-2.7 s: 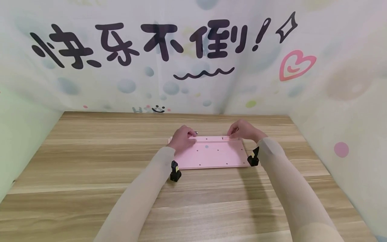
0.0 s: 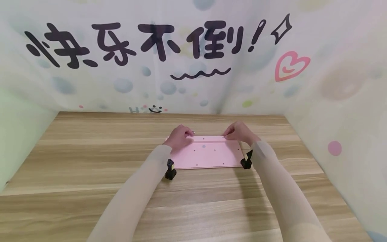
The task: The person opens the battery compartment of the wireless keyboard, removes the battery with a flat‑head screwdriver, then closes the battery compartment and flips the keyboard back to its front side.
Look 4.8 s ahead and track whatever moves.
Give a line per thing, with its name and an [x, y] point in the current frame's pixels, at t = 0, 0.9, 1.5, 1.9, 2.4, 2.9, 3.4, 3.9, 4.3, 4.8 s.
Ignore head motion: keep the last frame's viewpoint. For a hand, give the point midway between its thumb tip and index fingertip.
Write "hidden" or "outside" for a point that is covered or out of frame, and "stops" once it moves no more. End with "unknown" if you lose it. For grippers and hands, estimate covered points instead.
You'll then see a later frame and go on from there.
pink wireless keyboard: [205, 152] [205, 152] [205, 152] [205, 152] [205, 153] [205, 152] [204, 150] [204, 148] [203, 145] [202, 142]
left hand: [192, 138] [183, 143] [171, 148] [169, 151] [169, 151] [169, 149] [167, 148] [166, 146] [166, 142] [165, 134]
right hand: [224, 137] [232, 141] [237, 147] [237, 150] [235, 150] [236, 148] [236, 145] stops

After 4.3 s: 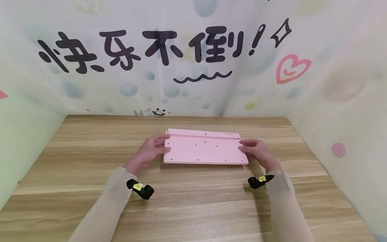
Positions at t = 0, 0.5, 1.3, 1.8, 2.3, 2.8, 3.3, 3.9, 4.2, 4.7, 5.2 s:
pink wireless keyboard: [206, 147] [204, 143] [203, 137] [202, 134] [200, 131] [201, 130] [200, 130] [199, 127] [202, 124] [207, 118] [213, 117]
left hand: [169, 143] [168, 135] [170, 123] [173, 116] [173, 112] [174, 109] [179, 109] [184, 106] [189, 103] [197, 98] [207, 91]
right hand: [238, 145] [236, 144] [231, 143] [227, 144] [224, 143] [220, 144] [210, 148] [205, 148] [208, 143] [214, 137] [217, 135]

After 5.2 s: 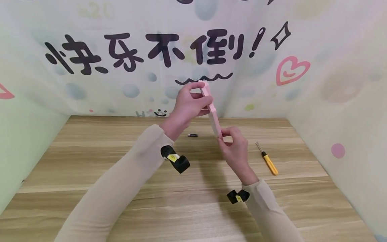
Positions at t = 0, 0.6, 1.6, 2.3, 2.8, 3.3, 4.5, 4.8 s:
pink wireless keyboard: [214, 117] [217, 119] [218, 120] [220, 119] [222, 117] [222, 114] [226, 114] [225, 116]
left hand: [208, 92] [213, 90] [222, 88] [223, 102] [212, 115] [195, 125] [183, 131] [181, 130]
right hand: [218, 135] [219, 134] [221, 134] [222, 131] [223, 129] [226, 126] [234, 122] [241, 120]

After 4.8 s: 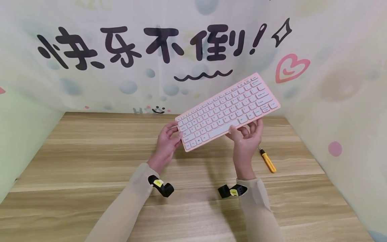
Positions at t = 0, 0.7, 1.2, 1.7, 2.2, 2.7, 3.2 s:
pink wireless keyboard: [225, 114] [215, 121] [213, 125] [212, 131] [218, 145] [220, 154] [221, 156]
left hand: [179, 128] [168, 124] [169, 123] [171, 126] [180, 139] [183, 148] [183, 151]
right hand: [241, 118] [256, 116] [254, 119] [251, 131] [254, 144] [255, 153] [255, 156]

